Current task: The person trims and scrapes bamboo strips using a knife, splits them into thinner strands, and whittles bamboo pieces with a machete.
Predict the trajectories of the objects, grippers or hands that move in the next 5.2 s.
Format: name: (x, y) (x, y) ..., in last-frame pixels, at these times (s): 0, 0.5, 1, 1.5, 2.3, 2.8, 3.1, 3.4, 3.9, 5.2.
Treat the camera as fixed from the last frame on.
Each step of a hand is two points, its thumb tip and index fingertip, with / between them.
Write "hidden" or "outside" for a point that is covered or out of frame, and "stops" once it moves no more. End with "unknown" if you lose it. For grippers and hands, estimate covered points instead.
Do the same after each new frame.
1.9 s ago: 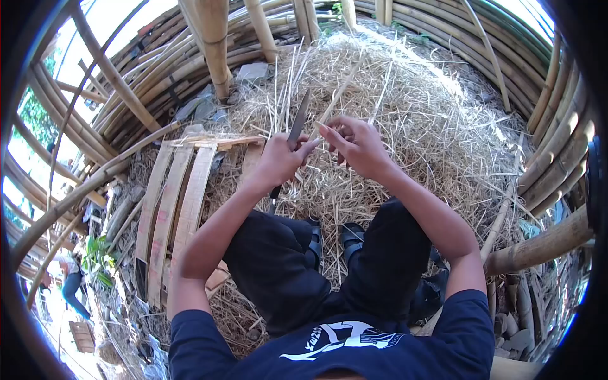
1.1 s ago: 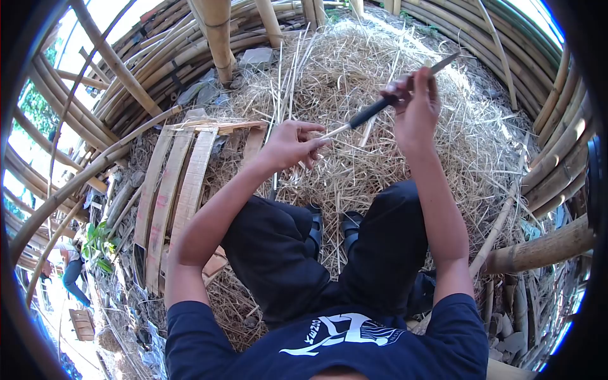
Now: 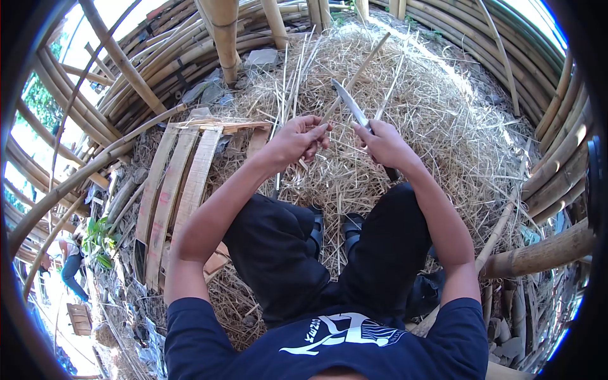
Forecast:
knife with black handle: (367, 127) (366, 131) (356, 139) (323, 165) (335, 193) (386, 140) (333, 177) (330, 194) (342, 174) (323, 194)
thin bamboo strip: (349, 88) (347, 89) (333, 98) (315, 129) (332, 163) (338, 173) (330, 159) (330, 166) (327, 164) (321, 175)
left hand: (326, 124)/(332, 128) (321, 129)/(325, 132) (317, 143)/(324, 142) (310, 170)/(314, 173) (325, 198)/(331, 198) (327, 209)/(332, 209) (321, 195)/(325, 196) (320, 199)/(321, 206) (318, 200)/(322, 203) (313, 200)/(317, 203)
right hand: (354, 124)/(366, 142) (358, 136)/(368, 148) (355, 147)/(366, 152) (324, 170)/(335, 168) (338, 195)/(346, 198) (383, 139)/(384, 146) (337, 176)/(346, 182) (332, 196)/(341, 198) (347, 179)/(349, 180) (327, 196)/(334, 196)

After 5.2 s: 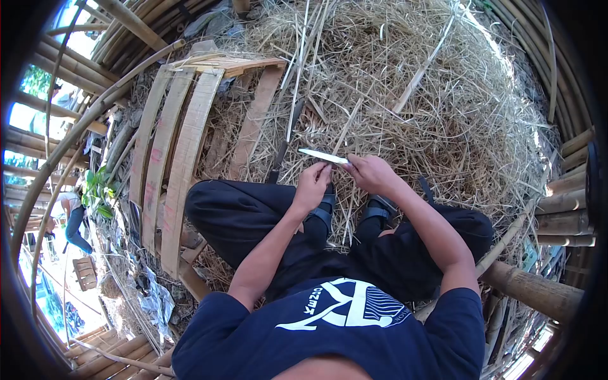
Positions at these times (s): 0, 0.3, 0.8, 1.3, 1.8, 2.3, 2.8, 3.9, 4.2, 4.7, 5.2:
knife with black handle: (342, 161) (403, 113) (344, 161) (351, 153) (346, 146) (336, 168) (424, 97) (332, 182) (358, 145) (344, 146) (334, 180)
thin bamboo strip: (342, 138) (339, 155) (345, 143) (338, 144) (338, 152) (337, 146) (290, 171) (318, 176) (322, 178) (307, 188) (316, 188)
left hand: (329, 167)/(334, 170) (326, 184)/(331, 186) (331, 171)/(333, 171) (328, 169)/(332, 161) (322, 179)/(325, 175) (320, 174)/(320, 176) (282, 208)/(283, 203) (314, 194)/(315, 193) (311, 209)/(312, 209) (307, 197)/(315, 193) (316, 194)/(325, 195)
right hand: (347, 166)/(355, 166) (404, 117)/(406, 127) (347, 164)/(357, 169) (351, 155)/(363, 156) (348, 151)/(358, 149) (340, 172)/(350, 173) (426, 102)/(425, 114) (333, 185)/(347, 184) (357, 152)/(364, 155) (351, 148)/(357, 156) (338, 183)/(347, 180)

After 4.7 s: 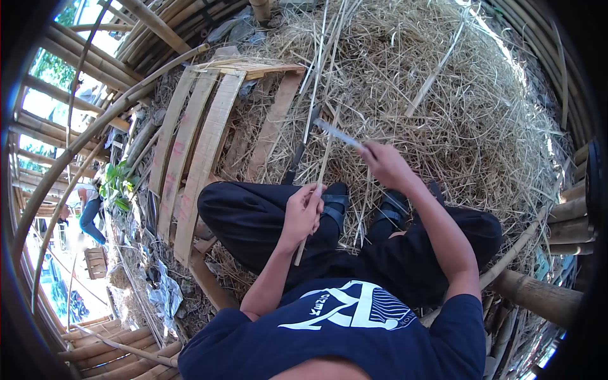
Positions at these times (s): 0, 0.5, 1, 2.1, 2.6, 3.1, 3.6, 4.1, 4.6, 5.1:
knife with black handle: (355, 144) (345, 177) (351, 149) (340, 167) (417, 113) (352, 157) (359, 155) (396, 128) (342, 173) (348, 175)
thin bamboo strip: (319, 182) (327, 183) (320, 181) (325, 177) (293, 207) (285, 140) (304, 152) (362, 165) (350, 139) (347, 157)
left hand: (319, 191)/(327, 188) (327, 188)/(336, 190) (321, 190)/(327, 188) (326, 186)/(330, 170) (295, 217)/(298, 199) (298, 140)/(299, 140) (289, 170)/(283, 168) (330, 198)/(328, 204) (328, 179)/(329, 179) (328, 186)/(329, 189)
right hand: (362, 146)/(368, 155) (349, 179)/(359, 178) (355, 152)/(360, 160) (344, 172)/(354, 176) (414, 118)/(417, 124) (340, 163)/(341, 166) (361, 173)/(367, 162) (397, 149)/(399, 134) (344, 180)/(357, 181) (350, 178)/(361, 179)

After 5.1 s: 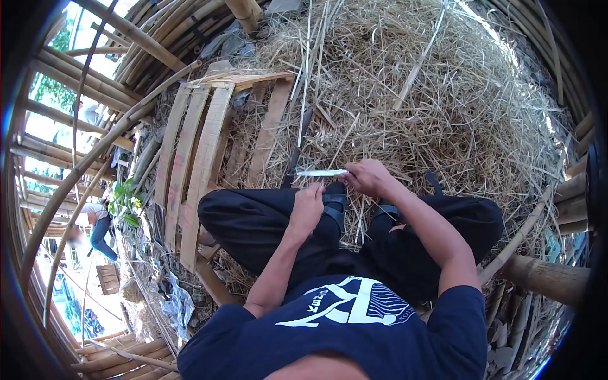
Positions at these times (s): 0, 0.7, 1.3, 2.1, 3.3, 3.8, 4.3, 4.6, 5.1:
knife with black handle: (339, 173) (406, 112) (325, 169) (351, 156) (358, 133) (345, 169) (360, 158) (367, 159) (368, 131)
thin bamboo strip: (335, 155) (309, 184) (323, 138) (320, 178) (337, 168) (333, 164) (326, 190) (321, 206) (315, 192)
left hand: (320, 185)/(321, 187) (295, 228)/(299, 229) (313, 174)/(318, 175) (306, 211)/(311, 206) (333, 179)/(343, 178) (329, 177)/(336, 175) (323, 197)/(332, 192) (318, 214)/(327, 210) (314, 197)/(322, 192)
right hand: (341, 175)/(353, 176) (410, 119)/(414, 127) (332, 173)/(341, 174) (353, 160)/(366, 159) (347, 133)/(353, 148) (351, 173)/(361, 171) (362, 160)/(371, 159) (370, 160)/(378, 159) (367, 139)/(377, 144)

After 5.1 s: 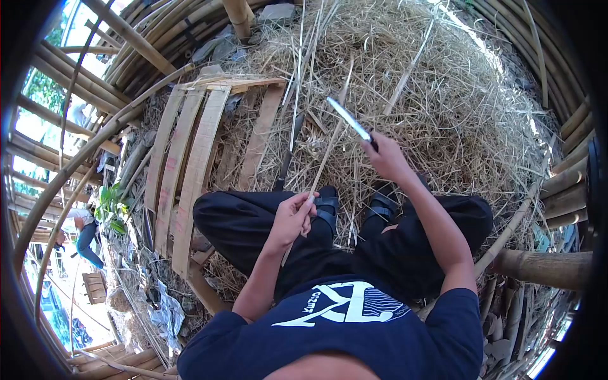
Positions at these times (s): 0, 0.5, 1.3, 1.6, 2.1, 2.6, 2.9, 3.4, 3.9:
knife with black handle: (363, 134) (343, 159) (397, 126) (398, 108) (421, 100) (391, 110) (385, 120) (380, 121) (396, 103)
thin bamboo strip: (313, 193) (324, 161) (324, 195) (311, 206) (257, 76) hidden hidden hidden hidden
left hand: (311, 198)/(319, 193) (323, 172)/(330, 172) (316, 213)/(325, 215) (311, 210)/(320, 205) (276, 47)/(272, 41) (347, 143)/(334, 126) (359, 156)/(339, 131) (349, 150)/(340, 145) (351, 145)/(340, 130)
right hand: (362, 141)/(371, 146) (350, 167)/(358, 165) (402, 134)/(403, 138) (403, 112)/(404, 128) (425, 108)/(427, 125) (394, 116)/(401, 128) (388, 124)/(399, 134) (386, 125)/(398, 133) (401, 111)/(409, 121)

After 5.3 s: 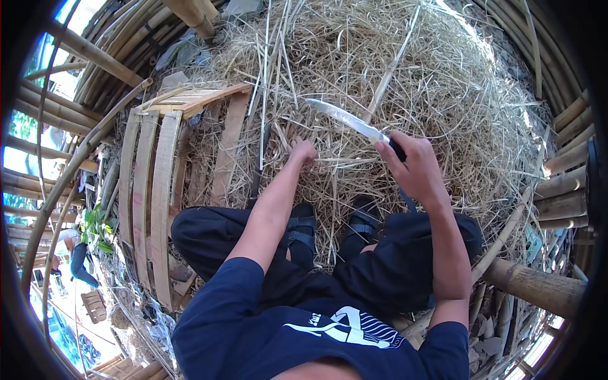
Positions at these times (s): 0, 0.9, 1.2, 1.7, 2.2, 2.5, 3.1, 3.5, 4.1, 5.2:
knife with black handle: (369, 131) (357, 150) (353, 154) (346, 162) (346, 166) (342, 173) (336, 169) (363, 128) (234, 137) (167, 217)
left hand: (313, 156)/(307, 146) (319, 142)/(313, 138) (319, 140)/(314, 140) (317, 141)/(316, 146) (314, 145)/(312, 150) (317, 145)/(314, 147) (314, 143)/(305, 130) (351, 155)/(373, 130) (263, 115)/(290, 108) (159, 194)/(187, 188)
right hand: (378, 144)/(390, 149) (367, 160)/(382, 160) (363, 166)/(375, 164) (359, 172)/(374, 171) (359, 177)/(374, 177) (353, 182)/(369, 180) (343, 179)/(360, 181) (352, 157)/(360, 147) (285, 199)/(300, 149) (431, 204)/(433, 207)

